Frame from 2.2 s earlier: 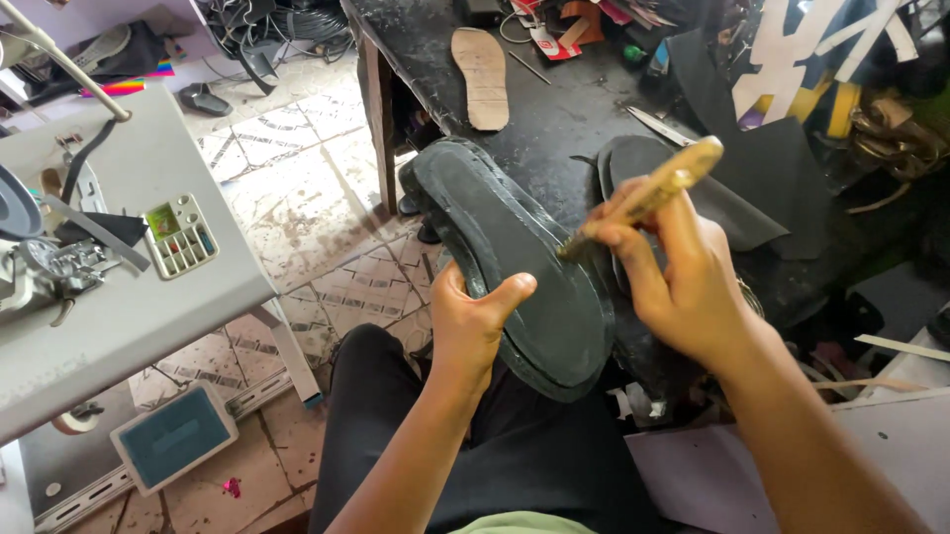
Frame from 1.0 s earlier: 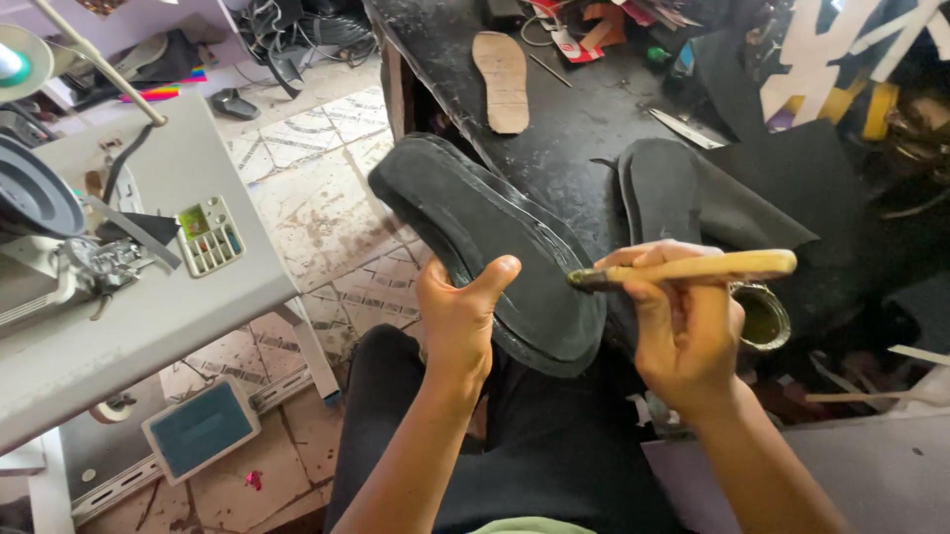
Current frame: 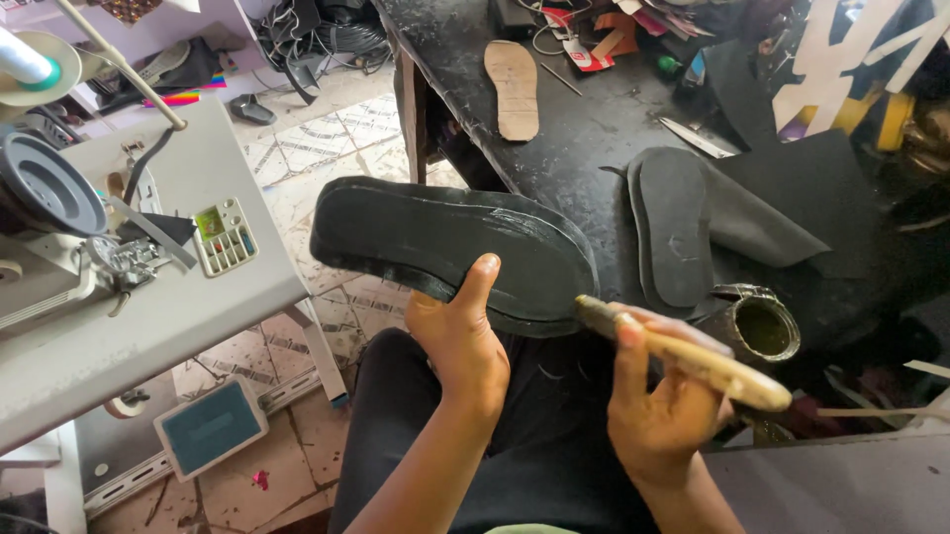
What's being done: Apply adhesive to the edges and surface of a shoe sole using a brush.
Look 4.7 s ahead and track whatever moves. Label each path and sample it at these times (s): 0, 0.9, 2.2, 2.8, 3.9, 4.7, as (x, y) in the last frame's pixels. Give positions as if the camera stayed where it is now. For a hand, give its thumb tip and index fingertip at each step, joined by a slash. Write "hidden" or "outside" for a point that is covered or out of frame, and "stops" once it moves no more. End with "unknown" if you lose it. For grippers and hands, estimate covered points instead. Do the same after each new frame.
black shoe sole: (457, 249) (478, 261) (453, 265) (461, 264) (485, 275) (512, 279)
wooden-handled glue brush: (680, 352) (646, 372) (642, 356) (701, 290) (682, 254) (620, 250)
left hand: (492, 262)/(469, 242) (501, 269)/(478, 252) (493, 266)/(439, 243) (501, 274)/(467, 252) (545, 291)/(510, 267) (562, 302)/(549, 288)
right hand: (625, 326)/(655, 319) (587, 344)/(624, 340) (589, 327)/(624, 325) (650, 278)/(675, 266) (634, 237)/(659, 235) (566, 239)/(583, 235)

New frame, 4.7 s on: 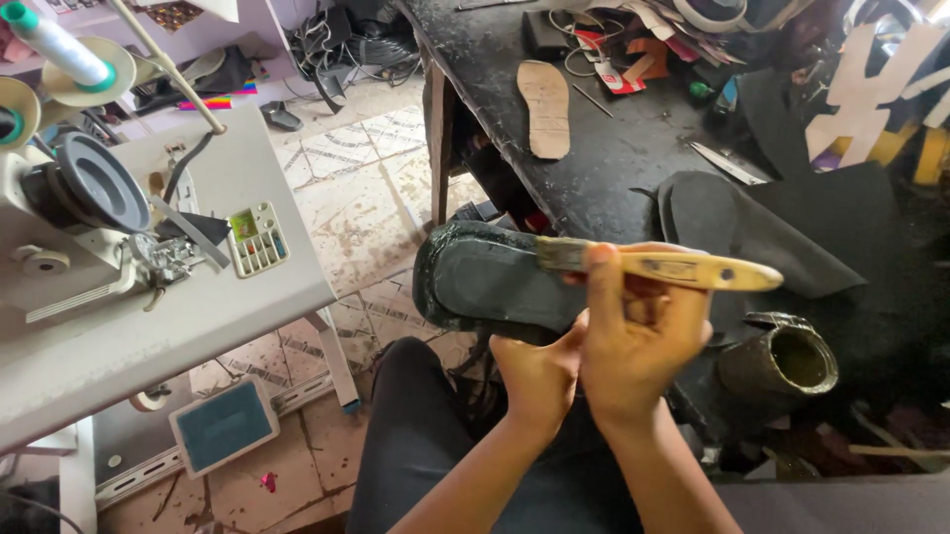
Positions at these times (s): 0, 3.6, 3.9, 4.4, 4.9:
black shoe sole: (542, 288) (560, 107) stops
wooden-handled glue brush: (661, 264) hidden outside outside outside
left hand: (591, 314)/(577, 299) (660, 208)/(634, 188) (663, 249)/(637, 232) (659, 228)/(646, 198) (651, 208)/(644, 209)

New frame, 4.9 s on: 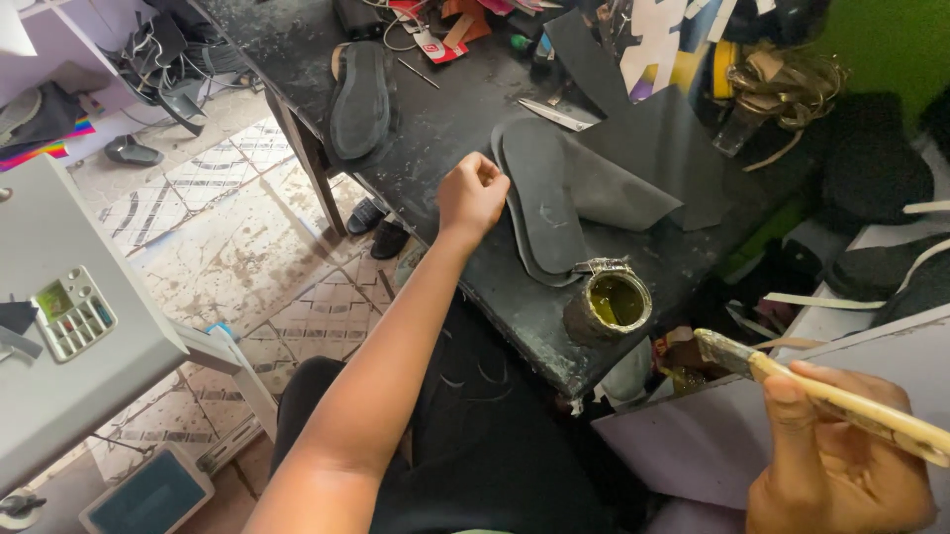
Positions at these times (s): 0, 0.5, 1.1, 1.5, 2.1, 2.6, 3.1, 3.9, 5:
black shoe sole: (540, 197) (530, 195) (521, 189) (472, 163) (481, 217) stops
wooden-handled glue brush: (834, 398) (842, 407) (842, 406) (837, 407) (821, 376) (779, 378) (656, 358) (641, 353) (683, 355)
open glue jar with hinged lid: (609, 303) (609, 303) (609, 303) (609, 303) (609, 303) (606, 316) (607, 327) stops
left hand: (499, 180)/(494, 183) (497, 181)/(486, 189) (495, 173)/(485, 177) (437, 136)/(430, 136) (529, 215)/(504, 185) (605, 355)/(576, 298) (587, 357)/(583, 305) stops
right hand: (775, 377)/(791, 382) (783, 385)/(799, 388) (782, 387)/(799, 395) (787, 389)/(799, 397) (818, 374)/(821, 383) (763, 367)/(792, 371) (637, 351)/(652, 339) (620, 348)/(634, 341) (667, 349)/(675, 342)

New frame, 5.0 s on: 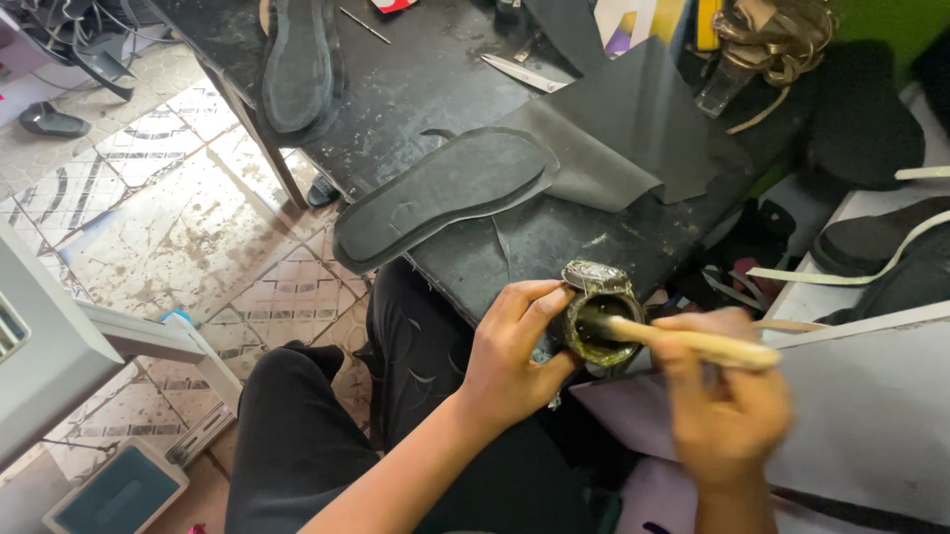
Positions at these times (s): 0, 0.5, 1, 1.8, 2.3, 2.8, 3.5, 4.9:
black shoe sole: (444, 190) (444, 190) (444, 190) (444, 190) (436, 181) (388, 259) (413, 399) (379, 422)
wooden-handled glue brush: (680, 343) (703, 349) (686, 305) (935, 206) (828, 288) (776, 305) (612, 349) (543, 423)
open glue jar with hinged lid: (597, 323) (594, 313) (595, 307) (595, 291) stops
left hand: (577, 348)/(569, 290) (568, 337)/(565, 287) (578, 335)/(570, 284) (463, 285)/(452, 272) (348, 210)/(343, 200) (304, 207)/(304, 203) (376, 309)/(398, 318) (349, 296)/(386, 307)
right hand: (661, 337)/(670, 329) (755, 337)/(738, 346) (742, 307)/(729, 319) outside (897, 315)/(855, 305) (829, 315)/(798, 339) (562, 345)/(585, 319) (485, 423)/(518, 368)

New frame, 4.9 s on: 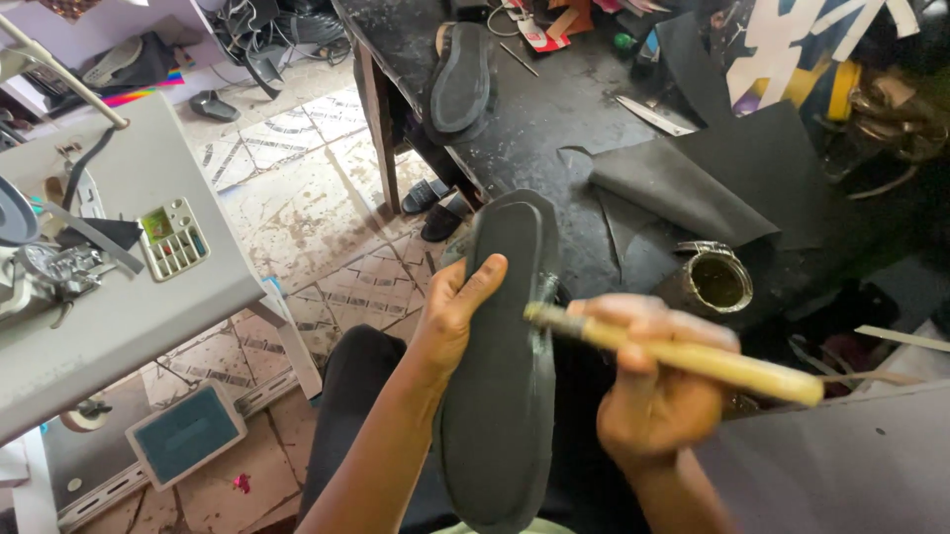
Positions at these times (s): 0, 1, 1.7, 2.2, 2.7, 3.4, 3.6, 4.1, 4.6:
black shoe sole: (500, 360) (492, 361) (483, 356) (491, 356) (467, 339) (472, 375) (468, 357) (466, 354) (423, 332)
wooden-handled glue brush: (671, 353) (646, 298) (627, 379) (633, 311) (786, 322) (671, 318) (680, 342) (647, 341) (599, 407)
left hand: (494, 257)/(515, 274) (483, 250)/(503, 273) (471, 254)/(484, 273) (477, 252)/(489, 270) (436, 258)/(462, 270) (450, 319)/(475, 329) (448, 326)/(463, 320) (438, 330)/(467, 323) (455, 349)/(457, 313)
right hand: (627, 344)/(652, 314) (608, 315)/(629, 292) (590, 369)/(606, 340) (596, 336)/(612, 305) (804, 324)/(771, 315) (671, 318)/(654, 301) (659, 341)/(656, 331) (682, 353)/(649, 345) (592, 384)/(580, 358)

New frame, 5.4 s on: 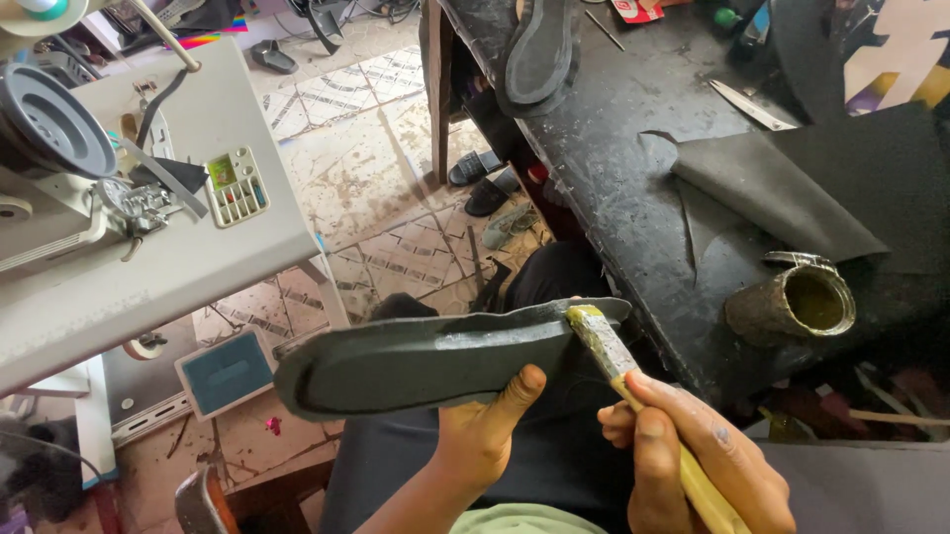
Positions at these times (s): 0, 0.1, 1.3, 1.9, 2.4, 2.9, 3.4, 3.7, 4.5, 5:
black shoe sole: (448, 360) (446, 365) (423, 387) (439, 405) (435, 371) (420, 364) (422, 379) (439, 397) (426, 411) (425, 410)
wooden-handled glue brush: (663, 430) (668, 433) (694, 425) (630, 442) (866, 340) (716, 336) (617, 387) (612, 373) (621, 361) (614, 366)
left hand: (538, 374)/(539, 351) (534, 376)/(535, 355) (523, 378)/(526, 340) (532, 370)/(538, 307) (526, 357)/(531, 310) (508, 359)/(514, 311) (515, 360)/(518, 309) (516, 364)/(514, 311) (505, 375)/(501, 316) (501, 374)/(495, 316)
right hand: (654, 407)/(639, 376) (664, 405)/(645, 378) (675, 388)/(657, 366) (633, 424)/(625, 396) (938, 401)/(849, 339) (718, 388)/(684, 322) (620, 403)/(608, 336) (612, 395)/(608, 341) (618, 376)/(621, 333) (615, 381)/(616, 339)

